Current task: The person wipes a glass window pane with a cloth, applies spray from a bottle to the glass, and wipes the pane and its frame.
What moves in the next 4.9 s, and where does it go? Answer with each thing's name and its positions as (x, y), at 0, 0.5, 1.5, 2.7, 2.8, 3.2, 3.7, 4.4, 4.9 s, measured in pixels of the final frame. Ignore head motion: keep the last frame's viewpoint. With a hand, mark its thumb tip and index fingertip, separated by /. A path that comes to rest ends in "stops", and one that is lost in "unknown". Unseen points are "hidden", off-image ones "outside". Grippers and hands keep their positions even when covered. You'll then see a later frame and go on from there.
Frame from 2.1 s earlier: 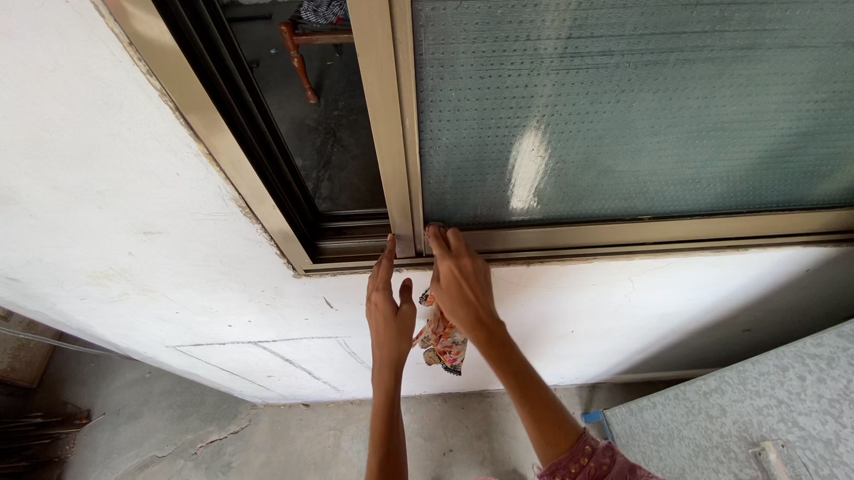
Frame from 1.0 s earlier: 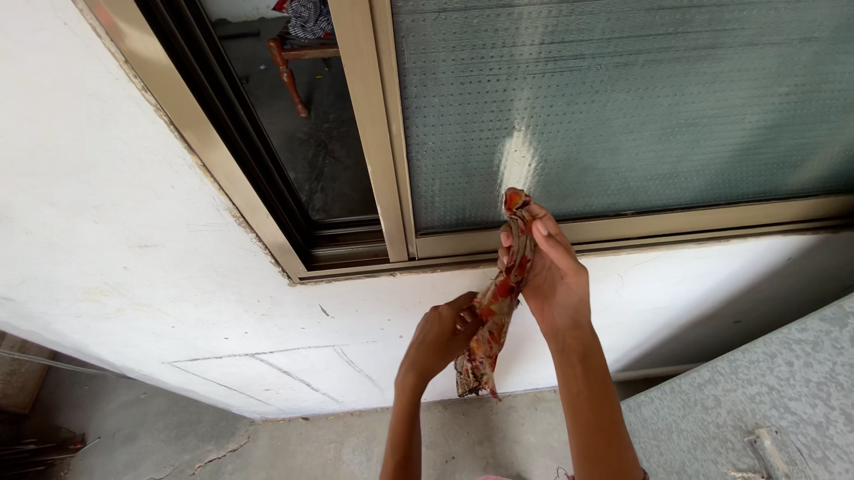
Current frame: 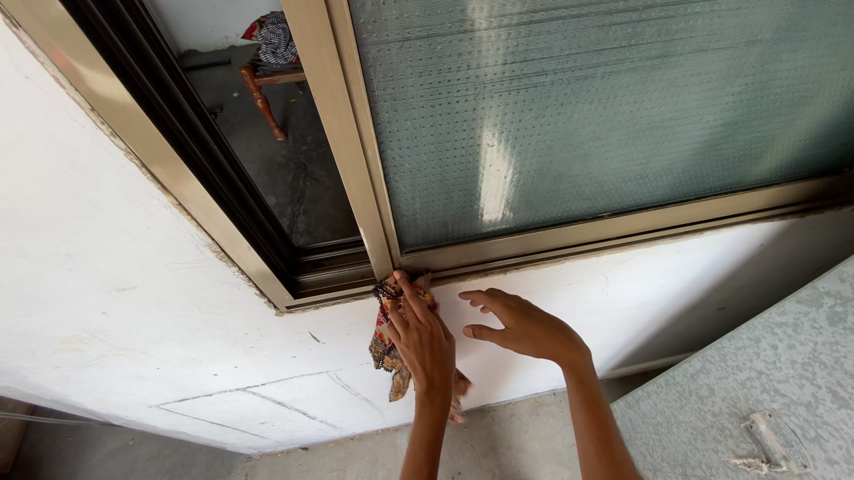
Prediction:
floral patterned cloth: (398, 333) (453, 339) (374, 179) outside outside (403, 70) outside outside (425, 124)
left hand: (427, 312)/(398, 279) (445, 309)/(447, 296) (374, 262)/(356, 235) outside outside outside outside outside outside
right hand: (464, 332)/(468, 300) (472, 382)/(461, 289) (354, 163)/(334, 96) unknown

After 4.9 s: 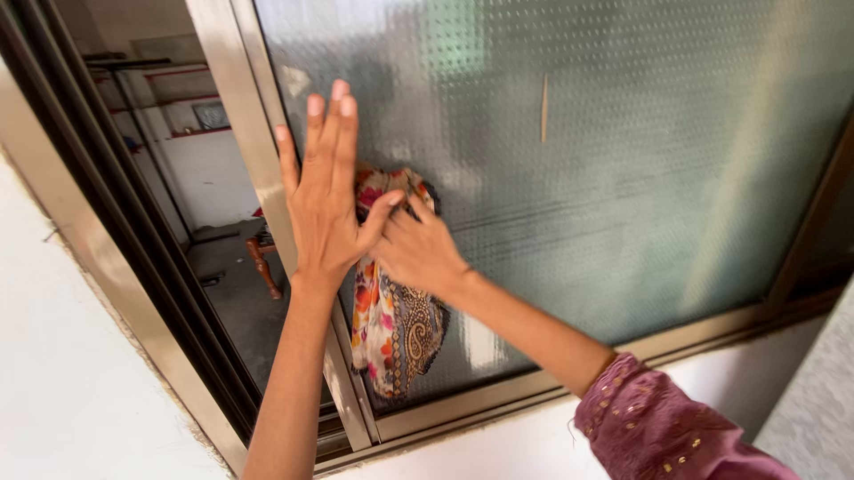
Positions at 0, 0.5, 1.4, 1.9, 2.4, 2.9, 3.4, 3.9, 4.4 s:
floral patterned cloth: (396, 296) (619, 175) (668, 143) (590, 258) (763, 218) (623, 239) (568, 276) (739, 317) (487, 351)
left hand: (407, 187)/(344, 102) (436, 204)/(399, 121) (482, 258)/(454, 197) (470, 234)/(439, 191) (456, 234)/(417, 191) (464, 237)/(433, 198) (445, 276)/(425, 238) (441, 292)/(420, 257) (447, 299)/(435, 262)
right hand: (368, 245)/(365, 213) (644, 117)/(685, 80) (720, 76)/(749, 33) (560, 258)/(576, 216) (808, 156)/(843, 130) (631, 206)/(665, 180) (583, 238)/(598, 209) (780, 266)/(803, 266) (496, 321)/(516, 292)

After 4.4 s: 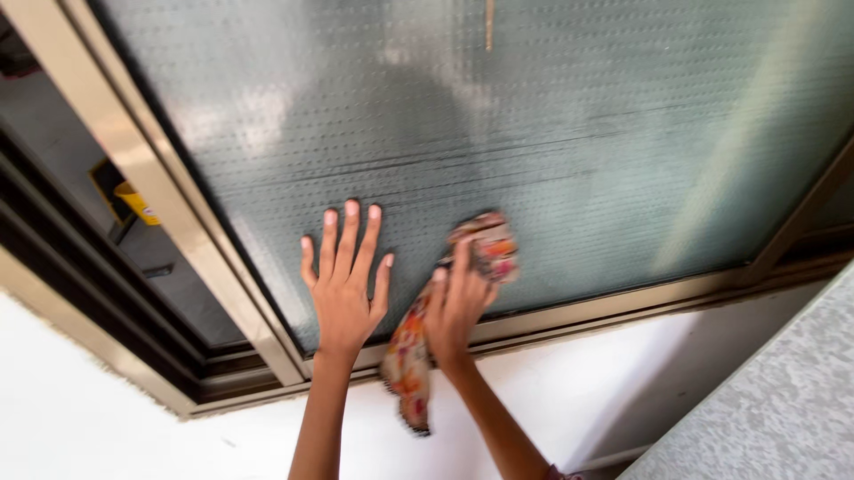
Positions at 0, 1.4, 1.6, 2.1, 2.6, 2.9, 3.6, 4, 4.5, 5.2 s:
floral patterned cloth: (430, 309) (357, 268) (344, 337) (460, 343) (454, 362) (312, 411) (401, 395) (423, 388) (427, 402) (403, 462)
left hand: (384, 256)/(369, 214) (212, 423)/(222, 327) (229, 419)/(236, 327) (322, 373)/(317, 320) (273, 398)/(280, 347) (246, 420)/(263, 372) (338, 402)/(358, 407) (425, 431)/(422, 398) (381, 392)/(383, 386) (361, 413)/(371, 412)
right hand: (443, 277)/(468, 246) (343, 288)/(330, 243) (340, 366)/(318, 327) (472, 327)/(478, 304) (421, 352)/(424, 334) (313, 419)/(299, 406) (406, 360)/(405, 350) (404, 354)/(417, 352) (464, 333)/(458, 324) (424, 423)/(413, 408)

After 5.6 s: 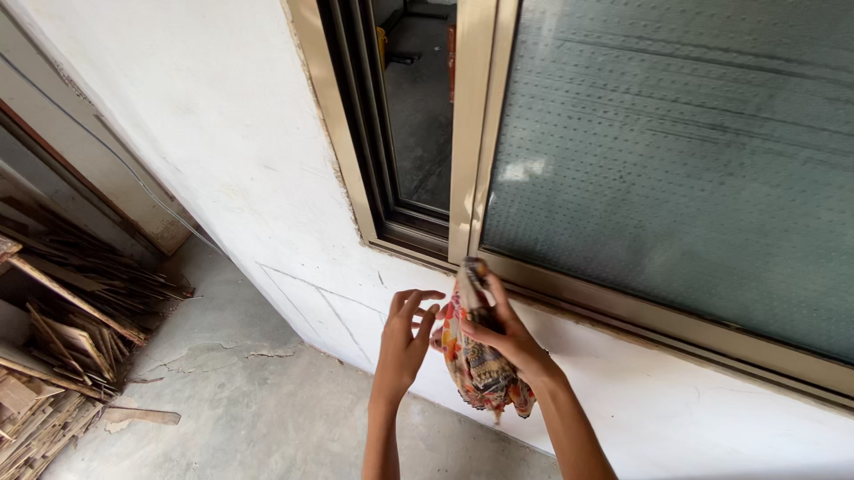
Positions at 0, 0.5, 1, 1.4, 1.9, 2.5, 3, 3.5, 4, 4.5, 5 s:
floral patterned cloth: (478, 353) (387, 331) (373, 343) (388, 351) (422, 358) (459, 382) (430, 338) (513, 410) (537, 412) (508, 405) (650, 478)
left hand: (434, 305)/(440, 293) (355, 295)/(362, 282) (334, 295)/(343, 283) (351, 298)/(365, 278) (351, 312)/(366, 287) (403, 319)/(408, 277) (392, 326)/(394, 286) (447, 324)/(453, 278) (460, 322)/(468, 291) (499, 333)/(521, 309) (575, 361)/(575, 322)
right hand: (475, 325)/(490, 264) (380, 296)/(378, 252) (378, 285)/(382, 249) (390, 292)/(389, 254) (394, 290)/(397, 250) (458, 316)/(463, 275) (422, 302)/(429, 263) (508, 337)/(514, 297) (561, 354)/(574, 321) (538, 348)/(551, 314) (696, 409)/(711, 374)

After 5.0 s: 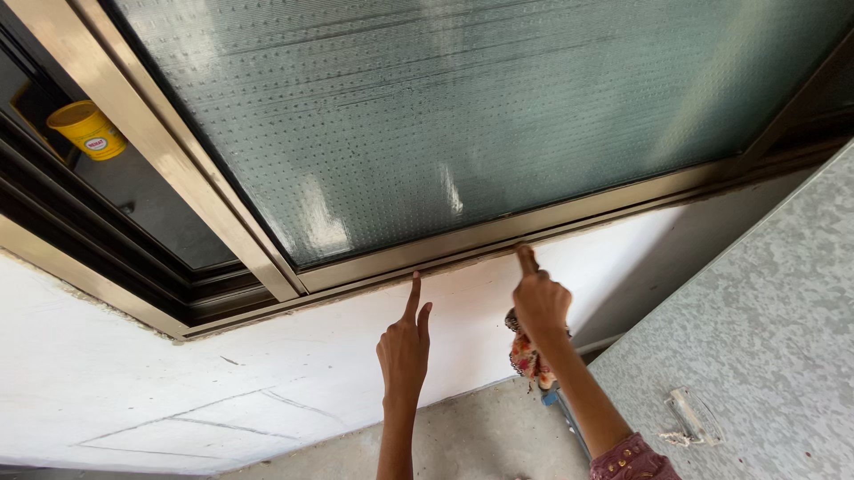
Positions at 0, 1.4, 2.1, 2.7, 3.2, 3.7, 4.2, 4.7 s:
floral patterned cloth: (528, 349) (560, 316) (611, 297) (595, 284) (587, 311) (594, 281) (688, 243) outside
left hand: (428, 306)/(412, 276) (511, 278)/(510, 244) (520, 283)/(512, 245) (525, 288)/(510, 246) (529, 290)/(510, 246) (568, 256)/(535, 213) (700, 199)/(688, 173) outside
right hand: (527, 280)/(523, 249) (595, 259)/(591, 221) (654, 245)/(665, 204) (629, 229)/(641, 223) (626, 247)/(631, 235) (641, 217)/(651, 217) outside unknown

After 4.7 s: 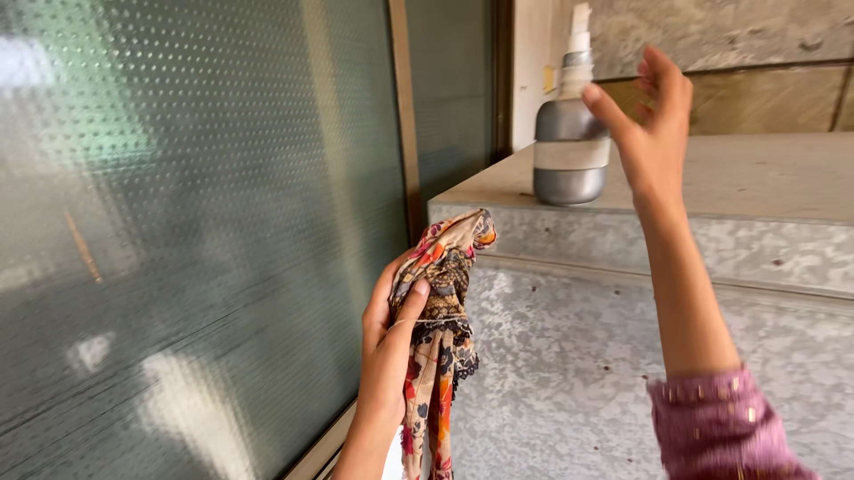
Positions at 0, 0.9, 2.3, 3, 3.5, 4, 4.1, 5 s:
floral patterned cloth: (438, 320) (276, 375) (259, 417) outside outside outside outside outside
grey spray bottle with white trigger: (571, 133) (548, 129) (396, 343) outside outside outside outside outside
left hand: (422, 279)/(426, 253) (240, 354)/(238, 322) (229, 378)/(172, 341) outside outside outside outside unknown
right hand: (590, 95)/(648, 49) (503, 19)/(519, 14) (354, 257)/(378, 273) outside outside (372, 423)/(396, 438) (383, 416)/(408, 432) outside

